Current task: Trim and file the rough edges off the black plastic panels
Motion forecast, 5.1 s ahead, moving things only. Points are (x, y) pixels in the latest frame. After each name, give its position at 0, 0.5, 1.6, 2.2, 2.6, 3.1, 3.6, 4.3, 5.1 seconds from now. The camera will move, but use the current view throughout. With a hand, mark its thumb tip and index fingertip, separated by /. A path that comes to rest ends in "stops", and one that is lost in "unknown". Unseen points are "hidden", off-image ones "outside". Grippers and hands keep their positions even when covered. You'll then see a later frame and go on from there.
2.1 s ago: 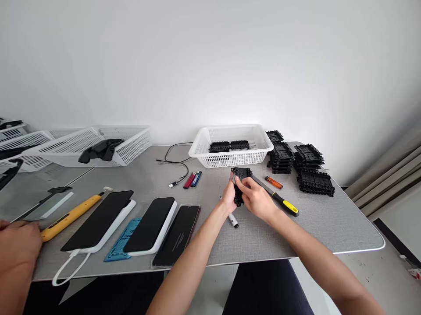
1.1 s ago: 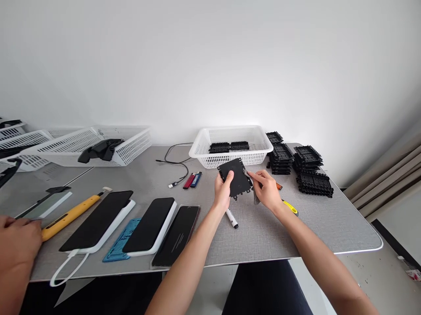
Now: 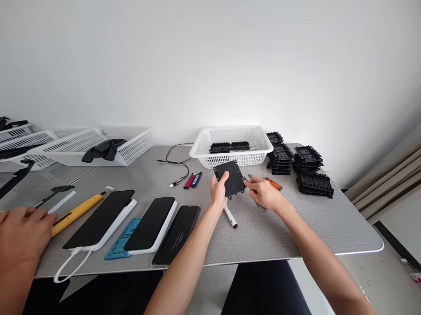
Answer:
black plastic panel: (230, 179) (243, 185) (244, 188) (239, 184) (246, 191) (237, 183) (244, 188) (233, 171) (249, 181)
grey cloth: (261, 206) (262, 189) hidden hidden hidden hidden hidden (252, 193) (262, 187)
left hand: (228, 170)/(225, 169) (244, 178)/(242, 172) (239, 175)/(243, 173) (230, 172)/(231, 170) (232, 174)/(243, 173) (215, 171)/(232, 166) (225, 173)/(243, 173) (239, 178)/(235, 171) (246, 187)/(245, 170)
right hand: (252, 191)/(242, 189) (263, 174)/(254, 164) (257, 182)/(245, 170) (259, 182)/(246, 177) (252, 186)/(238, 176) (250, 195)/(238, 198) (247, 192)/(233, 185) (256, 178)/(251, 170) (267, 171)/(263, 164)

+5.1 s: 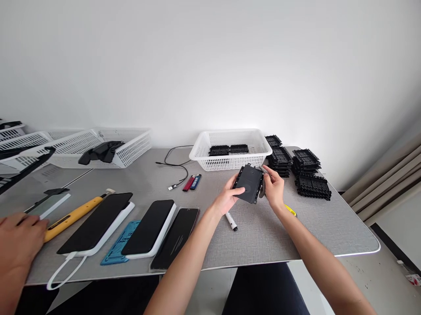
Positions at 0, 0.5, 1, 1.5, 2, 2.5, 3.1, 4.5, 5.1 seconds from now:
black plastic panel: (249, 184) (240, 181) (243, 184) (232, 177) (241, 183) (231, 176) (241, 184) (219, 165) (237, 173)
grey cloth: (262, 190) (262, 193) (260, 198) (263, 208) (260, 198) (265, 206) (254, 203) hidden (252, 201)
white marker pen: (231, 220) (231, 220) (231, 220) (231, 220) (231, 220) (231, 220) (231, 220) (243, 193) (273, 180)
left hand: (246, 189)/(245, 173) (244, 181)/(241, 176) (247, 183)/(244, 177) (237, 178)/(232, 173) (245, 182)/(241, 176) (235, 177)/(229, 171) (231, 188)/(236, 189) (216, 172)/(214, 170) (232, 176)/(232, 174)
right hand: (266, 174)/(263, 167) (262, 175)/(257, 169) (258, 180)/(251, 172) (253, 190)/(242, 190) (259, 181)/(249, 172) (257, 186)/(250, 189) (250, 181)/(245, 178) (243, 199)/(237, 193) (264, 177)/(264, 178)

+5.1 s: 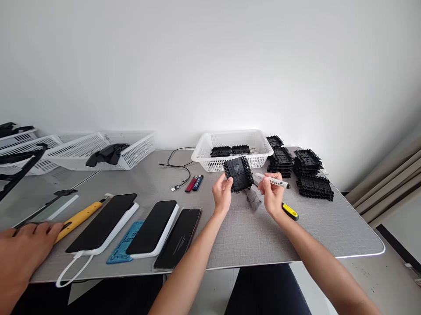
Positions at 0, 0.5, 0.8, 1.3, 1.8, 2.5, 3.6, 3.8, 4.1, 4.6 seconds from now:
black plastic panel: (238, 173) (244, 176) (245, 177) (247, 177) (247, 177) (244, 179) (249, 183) (250, 184) (251, 185) (246, 181)
white marker pen: (273, 180) (262, 182) (261, 183) (262, 182) (262, 182) (260, 187) (265, 182) (265, 181) (266, 181) (271, 180)
left hand: (233, 177)/(233, 174) (239, 180)/(240, 175) (240, 180)/(241, 175) (241, 182)/(242, 174) (240, 181)/(241, 174) (238, 179)/(239, 175) (243, 182)/(243, 177) (245, 182)/(245, 177) (246, 183)/(247, 177) (240, 180)/(241, 178)
right hand: (265, 178)/(265, 179) (252, 182)/(255, 188) (252, 182)/(256, 188) (253, 181)/(257, 188) (254, 179)/(259, 187) (253, 187)/(252, 187) (257, 181)/(257, 176) (258, 180)/(257, 175) (258, 180)/(257, 175) (264, 177)/(263, 172)

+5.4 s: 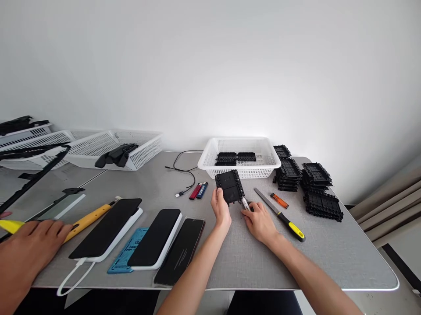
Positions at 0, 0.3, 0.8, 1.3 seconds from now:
black plastic panel: (230, 186) (228, 187) (251, 194) (246, 153)
white marker pen: (246, 206) (243, 209) (243, 218) (243, 218)
left hand: (220, 188)/(223, 187) (217, 189)/(221, 188) (246, 181)/(247, 181) (240, 151)/(237, 148)
right hand: (247, 216)/(240, 214) (247, 217)/(237, 216) (260, 180)/(257, 182) (255, 151)/(256, 153)

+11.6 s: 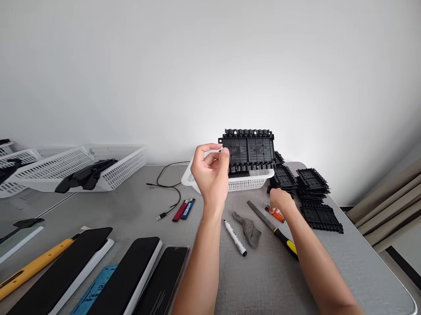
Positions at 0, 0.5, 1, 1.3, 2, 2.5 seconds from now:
black plastic panel: (248, 151) (245, 150) (258, 156) (260, 159) (260, 166) (258, 161)
orange lighter: (276, 214) (272, 209) (286, 159) (293, 159) (289, 163) (271, 178)
left hand: (227, 150)/(220, 151) (224, 148)/(216, 150) (241, 153)/(233, 145) (249, 162)/(244, 156) (246, 175)/(244, 159) (247, 172)/(239, 160)
right hand: (275, 214)/(273, 205) (267, 210)/(267, 204) (278, 155)/(283, 162) (278, 157)/(286, 160) (275, 163)/(282, 167) (271, 160)/(263, 175)

